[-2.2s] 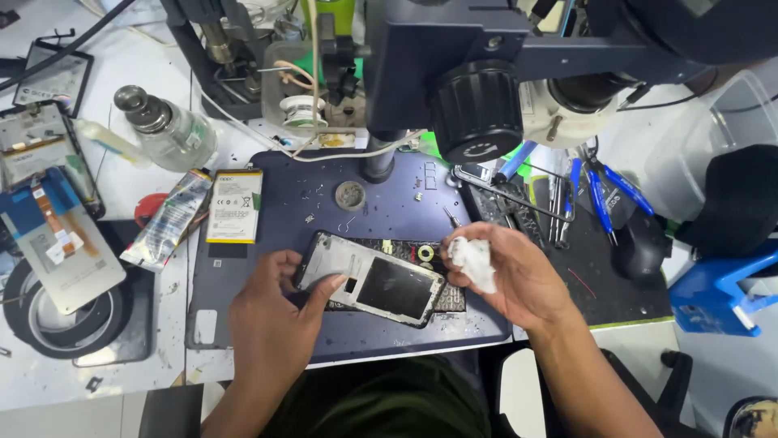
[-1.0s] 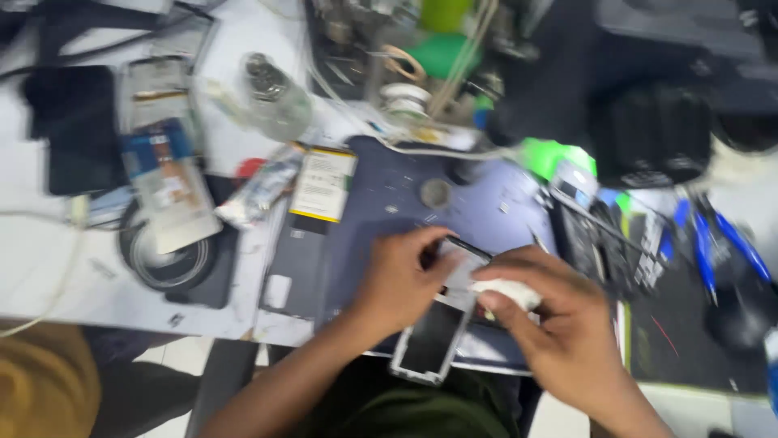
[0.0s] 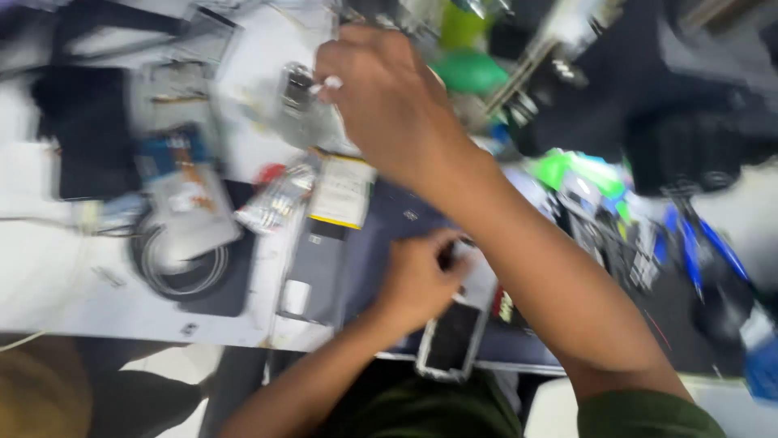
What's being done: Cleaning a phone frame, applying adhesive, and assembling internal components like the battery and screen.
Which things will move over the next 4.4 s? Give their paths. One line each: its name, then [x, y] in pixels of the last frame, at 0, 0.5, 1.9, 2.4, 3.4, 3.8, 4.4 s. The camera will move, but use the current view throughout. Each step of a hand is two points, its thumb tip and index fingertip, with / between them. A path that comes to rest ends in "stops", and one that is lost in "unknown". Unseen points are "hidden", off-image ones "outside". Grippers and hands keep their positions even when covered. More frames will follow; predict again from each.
silver phone frame: [458, 310] [454, 346] [455, 341] [449, 296] [455, 283] [451, 284] [433, 286]
crumpled white tissue: [328, 85] [534, 306] [574, 278] [585, 307] [481, 280] [479, 281] [423, 267]
left hand: [468, 259]/[469, 237] [485, 286]/[463, 263] [498, 300]/[457, 268] [515, 301]/[508, 268] [498, 320]/[517, 312] [494, 321]/[512, 317] [487, 325]/[493, 334]
right hand: [326, 89]/[332, 95] [524, 295]/[525, 287] [581, 262]/[569, 256] [574, 297]/[573, 298] [494, 263]/[471, 257] [475, 264]/[466, 260] [438, 253]/[412, 255]

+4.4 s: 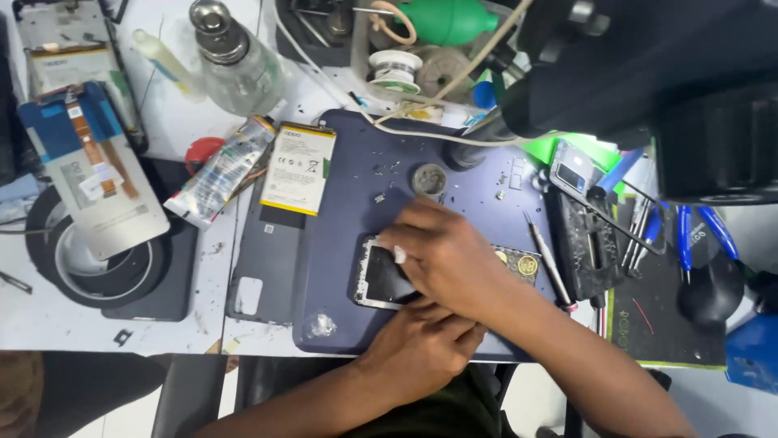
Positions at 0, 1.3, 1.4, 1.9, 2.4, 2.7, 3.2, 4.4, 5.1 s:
silver phone frame: [407, 277] [452, 291] stops
crumpled white tissue: [397, 253] [744, 275] [743, 267] [723, 253] [705, 240] stops
black phone bezel with camera cover: [605, 197] [605, 197] [605, 197] [604, 195] [622, 201] stops
left hand: [466, 320]/[473, 330] [517, 369]/[516, 338] [504, 363]/[501, 330] [377, 283]/[372, 287] [403, 295]/[393, 287] [378, 291]/[369, 276] [323, 284]/[314, 267] [227, 274]/[217, 281] [363, 284]/[358, 279]
right hand: [411, 242]/[381, 245] [744, 274]/[747, 254] [728, 265]/[748, 253] [623, 242]/[648, 256] [685, 248]/[668, 269] [674, 282]/[661, 273] [663, 342]/[657, 337] [581, 296]/[576, 302] [571, 293]/[620, 267]

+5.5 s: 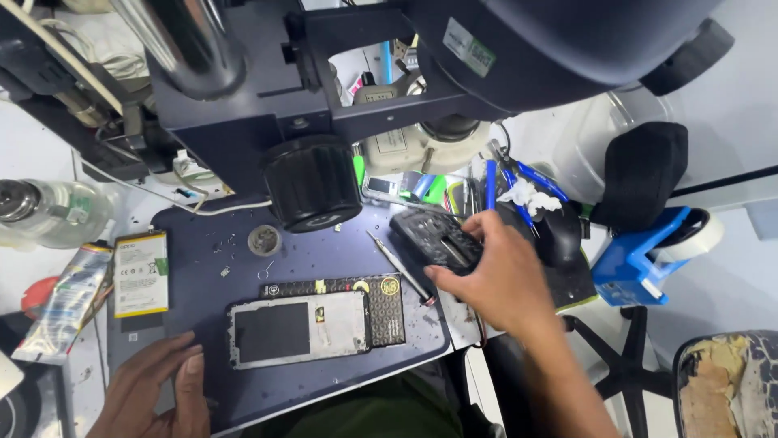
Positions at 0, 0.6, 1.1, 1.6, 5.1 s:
black circuit board holder: [438, 241] [542, 260] [544, 255] [572, 284] hidden
left hand: [190, 351]/[196, 342] [232, 334]/[238, 326] [467, 387]/[486, 360] [485, 379]/[488, 365] [65, 391]/[66, 397]
right hand: [427, 272]/[465, 237] [555, 309]/[553, 224] [548, 269]/[546, 216] [582, 303]/[579, 254] unknown

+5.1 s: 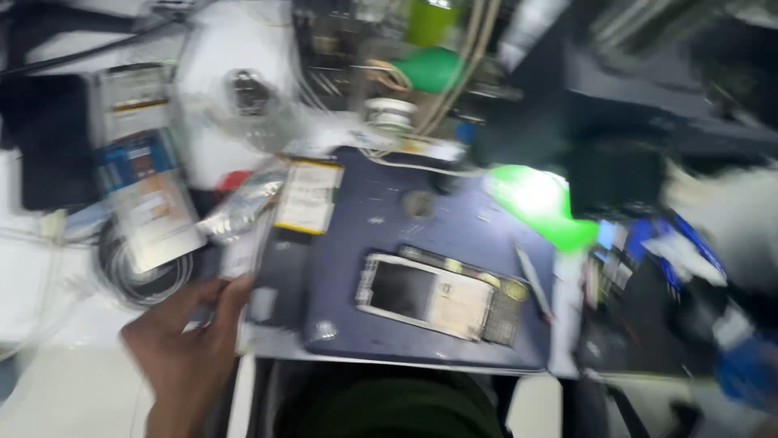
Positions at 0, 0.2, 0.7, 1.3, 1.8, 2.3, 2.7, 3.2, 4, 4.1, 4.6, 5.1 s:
flat black patterned box: [484, 290] [484, 290] [484, 290] [484, 290] [484, 290] [484, 290] [482, 302] [475, 291] [456, 273] stops
black phone bezel with camera cover: hidden [612, 318] [598, 301] stops
long thin metal scraper: hidden hidden hidden hidden hidden [664, 304] [684, 372] [573, 327] [528, 313] [529, 323] [532, 318] [566, 345]
left hand: [241, 275]/[238, 280] [323, 288]/[315, 281] [386, 281]/[373, 258] [385, 279]/[377, 257] [414, 305]/[395, 279] [445, 344]/[429, 287] [443, 349]/[443, 305] [451, 345]/[449, 316] [446, 352]/[449, 319] [448, 355]/[452, 320] [447, 354]/[452, 319] [453, 345]/[451, 313]

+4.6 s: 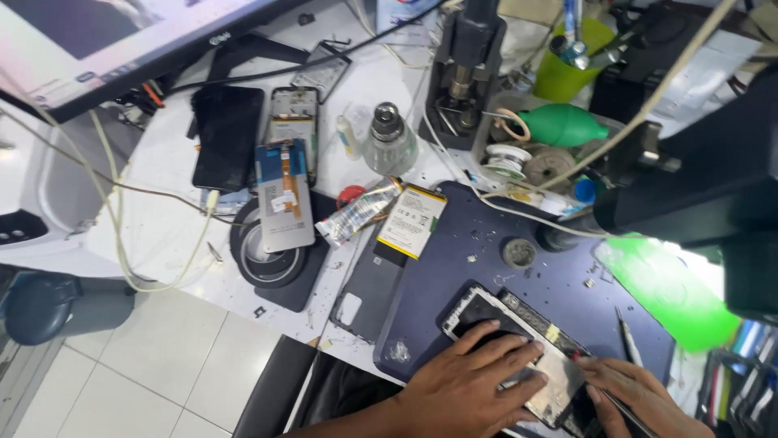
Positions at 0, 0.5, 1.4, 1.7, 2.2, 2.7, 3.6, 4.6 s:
silver phone frame: [515, 355] [502, 353] [502, 350] [502, 349] [507, 348] [508, 350] [507, 351] [488, 348]
flat black patterned box: [551, 333] [551, 333] [527, 313] [560, 409] [564, 407] [586, 366] stops
long thin metal scraper: [626, 411] outside [605, 371] [566, 339] [548, 300] [554, 296] [553, 319] [755, 392]
left hand: [533, 418]/[544, 381] [539, 410]/[542, 375] [529, 396]/[535, 364] [518, 380]/[528, 362] [513, 381]/[528, 363] [513, 385]/[530, 366] [517, 384]/[528, 365] [537, 419]/[549, 376]
right hand: [601, 409]/[582, 366] [600, 384]/[583, 373] [542, 337]/[533, 328] [509, 310]/[501, 302] [487, 287]/[479, 280] [486, 286]/[478, 280] [487, 291]/[481, 287] [759, 406]/[755, 425]

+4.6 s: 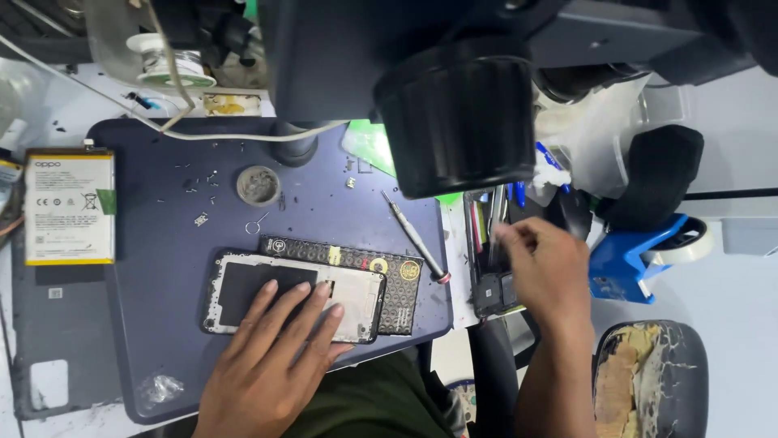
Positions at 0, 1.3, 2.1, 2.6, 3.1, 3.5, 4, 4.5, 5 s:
silver phone frame: [295, 298] [327, 287] [296, 290] stops
flat black patterned box: [365, 280] [365, 280] [365, 280] [365, 280] [365, 280] [365, 280] [346, 277] [294, 303] [294, 303]
blue-handled craft knife: [483, 147] [483, 147] [483, 147] [492, 137] [537, 153] [496, 232] [413, 291] [426, 280] [384, 288]
left hand: [352, 352]/[342, 310] [296, 332]/[279, 335] [76, 337]/[85, 293] [199, 332]/[215, 309] [235, 334]/[244, 335] [282, 327]/[279, 334] [354, 352]/[333, 322] [346, 347]/[326, 318] [345, 346]/[325, 313]

